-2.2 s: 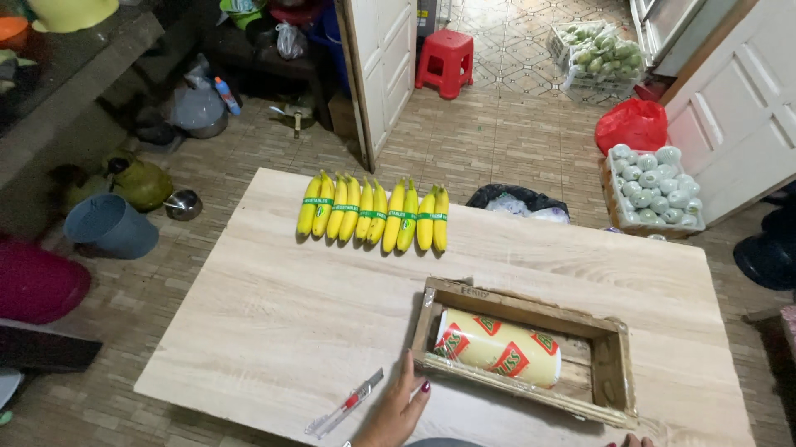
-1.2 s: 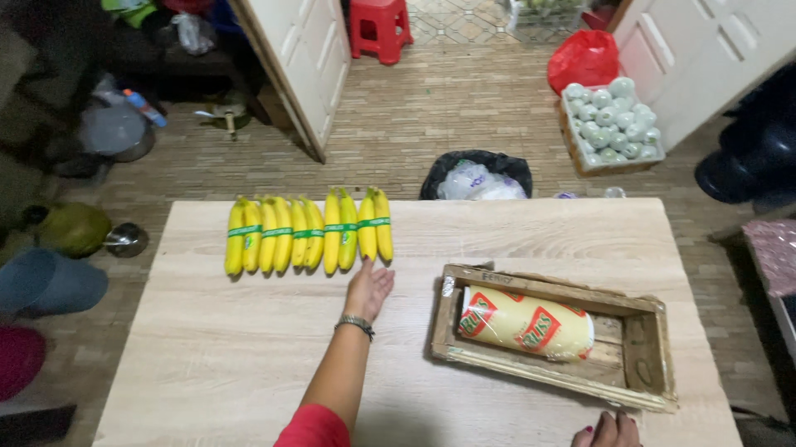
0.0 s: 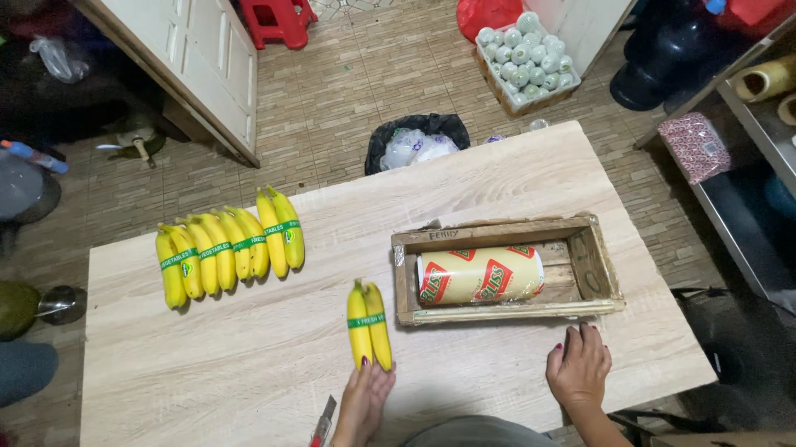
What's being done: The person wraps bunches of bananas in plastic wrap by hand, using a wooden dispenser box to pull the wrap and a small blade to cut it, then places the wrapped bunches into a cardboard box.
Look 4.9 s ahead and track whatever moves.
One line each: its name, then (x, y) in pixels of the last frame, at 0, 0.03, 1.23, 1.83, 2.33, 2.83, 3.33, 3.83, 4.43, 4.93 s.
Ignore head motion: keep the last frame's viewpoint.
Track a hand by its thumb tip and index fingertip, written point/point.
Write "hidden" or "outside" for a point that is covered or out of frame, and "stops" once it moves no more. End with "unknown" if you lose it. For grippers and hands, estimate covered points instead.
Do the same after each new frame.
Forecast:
pair of bananas with green tape: (368, 324) (369, 329) (397, 341) (397, 341) (397, 341) (397, 341) (397, 341) (378, 332) (598, 439) (634, 325)
roll of plastic wrap: (479, 276) (479, 276) (473, 276) (482, 272) (497, 268) (511, 288) (492, 286) stops
left hand: (366, 360)/(376, 354) (368, 365)/(377, 361) (458, 323)/(453, 296) (490, 261)/(475, 259) (504, 230)/(491, 233) (583, 418)/(594, 395) (573, 354)/(588, 351) (565, 369)/(580, 371) (556, 372)/(573, 372) (549, 414)/(568, 409)
right hand: (558, 349)/(570, 328) (558, 349)/(570, 328) (502, 280)/(503, 279) (512, 242)/(505, 239) (537, 217)/(530, 211) (619, 425)/(605, 421) (431, 398)/(427, 373) (345, 394)/(356, 359) outside/(589, 424) (637, 376)/(635, 294)

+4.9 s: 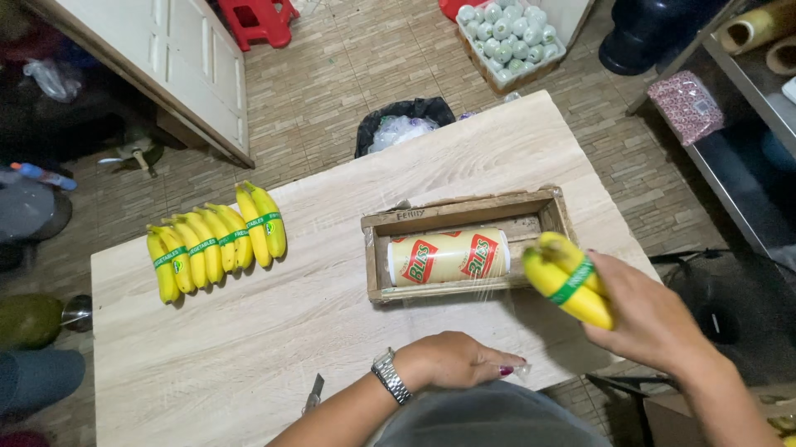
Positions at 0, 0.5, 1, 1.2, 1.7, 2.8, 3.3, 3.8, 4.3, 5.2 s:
pair of bananas with green tape: (570, 281) (505, 293) (505, 309) (504, 309) (500, 307) (492, 313) (491, 302) (486, 312) (482, 317) (497, 307)
left hand: (502, 372)/(523, 367) (513, 359)/(533, 349) (497, 289)/(477, 298) (467, 274)/(461, 280) (462, 291)/(451, 291) (465, 296)/(463, 295) (424, 275)/(438, 278) (411, 299)/(415, 295) (455, 286)/(460, 290) (464, 314)/(467, 288)
right hand: (589, 331)/(584, 254) (540, 322)/(499, 265) (535, 324)/(488, 282) (527, 334)/(488, 290) (520, 337)/(475, 294) (517, 338)/(477, 303) (512, 336)/(479, 286) (521, 341)/(485, 293) (518, 342)/(481, 303) (517, 334)/(481, 294)

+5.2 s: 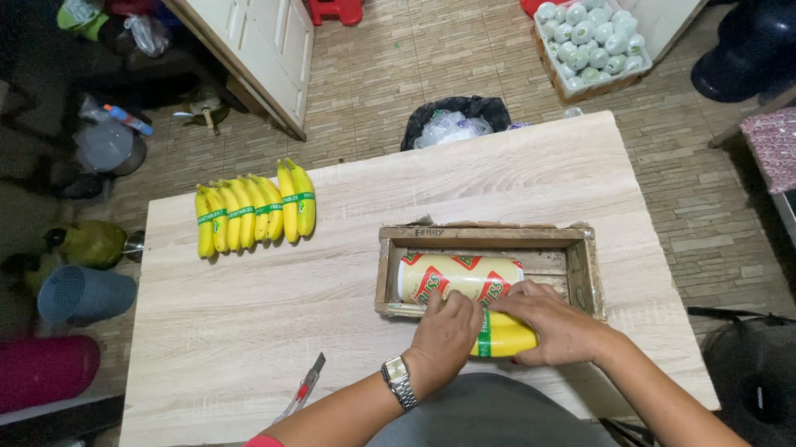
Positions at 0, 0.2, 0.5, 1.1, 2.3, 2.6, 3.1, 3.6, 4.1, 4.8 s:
pair of bananas with green tape: (491, 334) (499, 316) (495, 327) (465, 387) (449, 346) (454, 316) (459, 299) (460, 287) (461, 299) (450, 309)
left hand: (467, 328)/(475, 303) (469, 342)/(470, 309) (466, 353)/(480, 302) (438, 424)/(444, 363) (428, 346)/(427, 346) (408, 347)/(395, 315) (407, 344)/(408, 329) (412, 346)/(414, 342) (434, 327)/(433, 322) (452, 366)/(435, 291)
right hand: (517, 361)/(488, 312) (529, 352)/(547, 273) (537, 333)/(554, 288) (530, 332)/(558, 290) (484, 363)/(455, 313) (486, 352)/(464, 292) (488, 331)/(472, 285) (481, 321)/(474, 275) (492, 316)/(468, 283) (475, 324)/(470, 317)

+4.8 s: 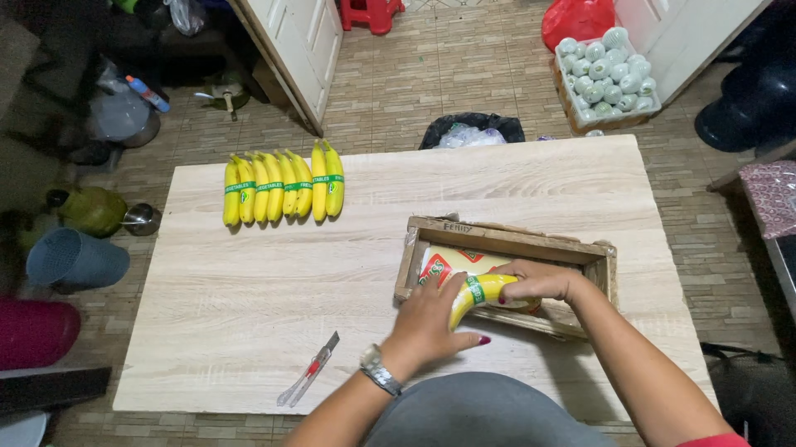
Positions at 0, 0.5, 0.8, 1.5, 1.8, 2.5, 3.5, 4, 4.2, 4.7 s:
pair of bananas with green tape: (480, 291) (481, 287) (474, 311) (453, 331) (448, 326) (465, 309) (455, 347) (453, 346) (443, 340) (461, 320)
left hand: (482, 341)/(467, 272) (457, 316)/(453, 278) (445, 343)/(445, 311) (425, 360)/(426, 332) (424, 344)/(427, 343) (454, 309)/(466, 285) (443, 373)/(445, 350) (450, 367)/(453, 317) (435, 347)/(454, 329) (433, 346)/(454, 296)
right hand: (502, 308)/(495, 303) (504, 333)/(522, 263) (501, 334)/(531, 257) (506, 333)/(523, 264) (487, 341)/(466, 305) (506, 343)/(540, 273) (483, 376)/(473, 312) (474, 363)/(462, 322) (472, 362)/(461, 319) (527, 318)/(555, 282)

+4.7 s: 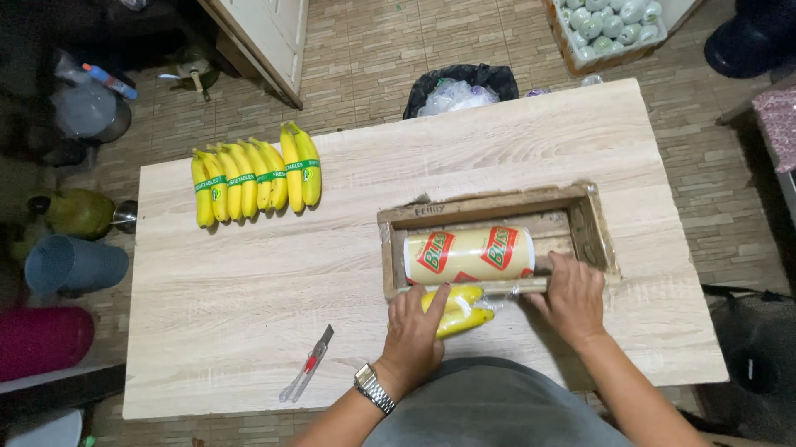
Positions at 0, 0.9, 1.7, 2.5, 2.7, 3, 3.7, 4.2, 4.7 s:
pair of bananas with green tape: (454, 310) (455, 319) (441, 318) (468, 328) (461, 331) (455, 331) (437, 331) (437, 336) (426, 343)
wooden dispenser box: (496, 242) (494, 224) stops
clear and red utility knife: (308, 363) (308, 363) (317, 350) (514, 279) (481, 280) (435, 282) (347, 285) (332, 318) (318, 337)
left hand: (428, 340)/(445, 287) (437, 345)/(447, 299) (342, 351)/(320, 338) (483, 298)/(515, 282) (492, 285)/(523, 272) (491, 285)/(516, 273) (377, 288)/(401, 274) (317, 340)/(337, 309) (387, 313)/(440, 330)
right hand: (526, 295)/(552, 257) (481, 326)/(470, 300) (464, 309)/(462, 291) (463, 308)/(464, 292) (463, 308)/(463, 292) (463, 313)/(465, 295) (462, 313)/(459, 297) (463, 319)/(451, 308) (449, 320)/(438, 317)

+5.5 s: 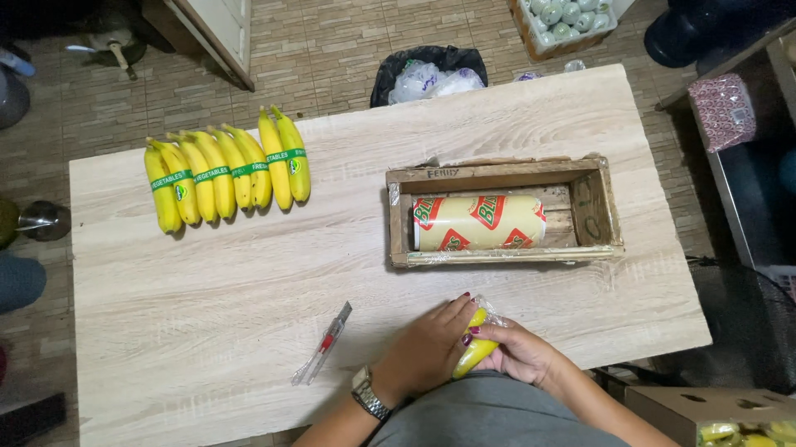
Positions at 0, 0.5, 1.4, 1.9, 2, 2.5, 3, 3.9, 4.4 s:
pair of bananas with green tape: (473, 349) (474, 338) (460, 357) (479, 363) (476, 364) (462, 361) (455, 357) (474, 331) (494, 352)
left hand: (469, 339)/(478, 304) (480, 368)/(476, 312) (471, 362)/(471, 309) (498, 377)/(463, 277) (498, 377)/(496, 313) (468, 353)/(470, 319) (458, 332)/(462, 327) (426, 311)/(444, 306) (450, 294)/(477, 299)
right hand: (474, 332)/(466, 327) (474, 327)/(463, 321) (500, 284)/(502, 291) (481, 314)/(483, 319) (477, 316)/(468, 306) (514, 295)/(484, 268) (485, 359)/(464, 312) (508, 319)/(513, 312) (532, 356)/(524, 354)

